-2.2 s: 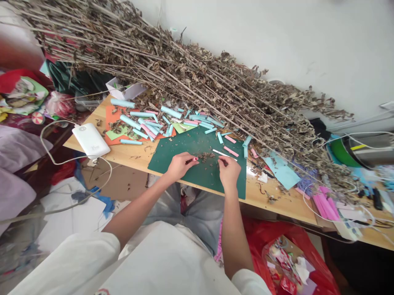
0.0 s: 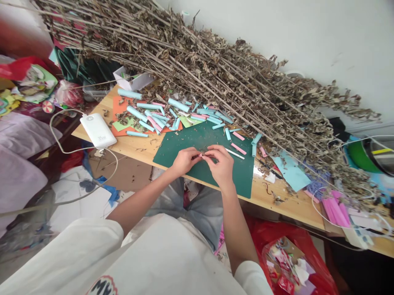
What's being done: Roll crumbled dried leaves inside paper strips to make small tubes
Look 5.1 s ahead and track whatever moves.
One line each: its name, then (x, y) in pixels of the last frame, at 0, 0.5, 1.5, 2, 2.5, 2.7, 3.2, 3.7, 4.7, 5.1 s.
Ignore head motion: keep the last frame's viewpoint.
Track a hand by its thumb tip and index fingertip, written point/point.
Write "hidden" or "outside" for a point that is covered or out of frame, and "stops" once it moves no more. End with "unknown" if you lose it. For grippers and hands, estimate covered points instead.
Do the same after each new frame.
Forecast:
thin white stick: (233, 152) (233, 152) (233, 152) (233, 152) (233, 152) (233, 152) (231, 152) (225, 181) (219, 156) (215, 155)
right hand: (206, 155)/(203, 155) (203, 156)/(201, 148) (205, 160)/(202, 156) (213, 164)/(212, 159) (203, 158)/(201, 156) (208, 158)/(205, 155) (231, 151)/(227, 150) (223, 168)/(223, 169) (222, 157)/(223, 155) (216, 158)/(217, 156)

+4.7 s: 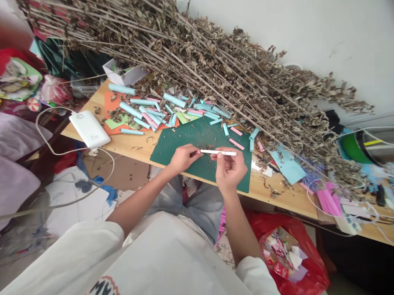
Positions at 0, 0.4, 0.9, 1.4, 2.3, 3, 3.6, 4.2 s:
small pink paper tube: (199, 152) (198, 152) (198, 153) (199, 151) (197, 144) (208, 139) (210, 139) (211, 135)
thin white stick: (219, 152) (214, 152) (212, 150) (237, 145) (230, 144) stops
left hand: (202, 154)/(201, 154) (202, 154)/(201, 154) (202, 154)/(201, 154) (202, 154)/(201, 154) (200, 145)/(201, 146) (209, 141)/(210, 142) (212, 142)/(213, 143) (214, 140)/(211, 139)
right hand: (221, 154)/(222, 151) (215, 155)/(216, 152) (211, 150)/(210, 149) (232, 141)/(231, 139) (220, 141)/(218, 139) (221, 140)/(221, 139) (215, 142)/(215, 139) (224, 136)/(225, 134)

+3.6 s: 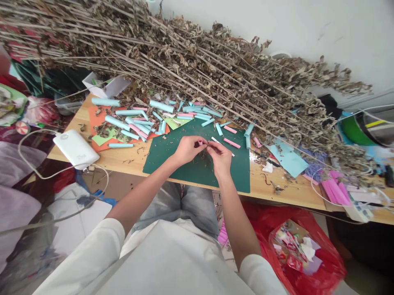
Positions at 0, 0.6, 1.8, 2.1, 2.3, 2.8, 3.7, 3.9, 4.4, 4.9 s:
small pink paper tube: (203, 143) (204, 139) (202, 139) (204, 138) (204, 138) (203, 138) (197, 126) (199, 128) (203, 138) (204, 137)
left hand: (205, 146)/(207, 146) (208, 144)/(204, 143) (205, 140)/(202, 144) (205, 140)/(203, 143) (205, 140)/(203, 143) (206, 141)/(204, 143) (200, 127)/(202, 129) (202, 131)/(204, 130) (203, 140)/(205, 142) (206, 139)/(205, 141)
right hand: (208, 146)/(209, 143) (216, 139)/(217, 137) (203, 140)/(210, 129) (207, 137)/(204, 138) (207, 139)/(206, 135) (206, 138)/(204, 139) (206, 146)/(204, 144) (204, 145)/(201, 146) (206, 136)/(203, 136) (224, 146)/(222, 145)

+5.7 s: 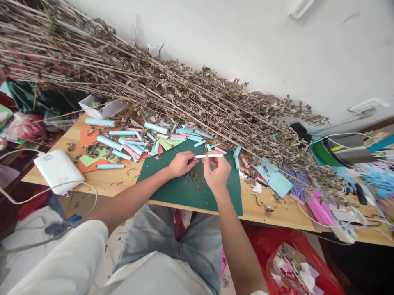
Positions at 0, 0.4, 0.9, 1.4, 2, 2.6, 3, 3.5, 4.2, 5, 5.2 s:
thin white stick: (209, 156) (206, 152) (210, 155) (205, 152) (205, 154) (200, 156) (224, 154) (215, 160) (215, 169) stops
right hand: (207, 158)/(207, 157) (205, 154)/(205, 154) (207, 157)/(206, 156) (203, 155)/(202, 154) (217, 142)/(208, 153) (210, 140)/(207, 154) (243, 142)/(231, 156) (214, 158)/(212, 155) (210, 165)/(206, 163) (197, 164)/(201, 156) (195, 163)/(197, 161)

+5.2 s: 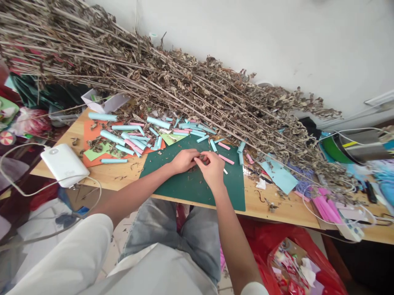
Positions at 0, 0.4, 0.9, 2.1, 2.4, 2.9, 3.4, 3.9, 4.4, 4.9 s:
thin white stick: (219, 164) (219, 164) (219, 164) (225, 154) (217, 153) (209, 152) (215, 154) (214, 154) (222, 155) (214, 155)
right hand: (197, 158)/(199, 156) (203, 156)/(201, 155) (202, 160)/(203, 156) (223, 154)/(222, 151) (215, 153)/(215, 153) (207, 153)/(206, 153) (215, 153)/(213, 153) (215, 154)/(213, 154) (220, 155)/(218, 154) (213, 155)/(211, 156)

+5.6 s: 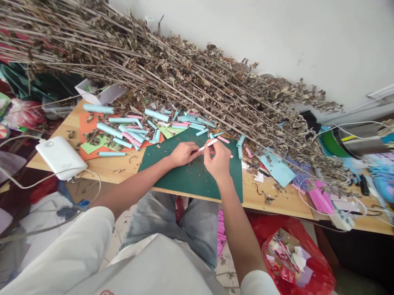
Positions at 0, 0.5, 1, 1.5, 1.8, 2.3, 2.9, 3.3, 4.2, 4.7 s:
small pink paper tube: (198, 151) (199, 149) (193, 139) (200, 151) (200, 152) (200, 152) (200, 152) (200, 152) (199, 150) (195, 143)
thin white stick: (208, 145) (228, 154) (217, 163) stops
left hand: (202, 152)/(197, 155) (203, 152)/(198, 154) (198, 141)/(196, 141) (204, 155)/(202, 154) (203, 154)/(201, 155) (203, 154)/(199, 155) (203, 154)/(202, 154) (202, 154)/(200, 155) (204, 153)/(200, 153) (201, 145)/(197, 146)
right hand: (206, 146)/(205, 146) (226, 151)/(225, 153) (192, 164)/(195, 160) (211, 150)/(208, 149) (204, 152)/(201, 152) (203, 150)/(201, 149) (203, 153)/(201, 154) (202, 152)/(201, 150) (206, 167)/(205, 162) (211, 171)/(208, 171)

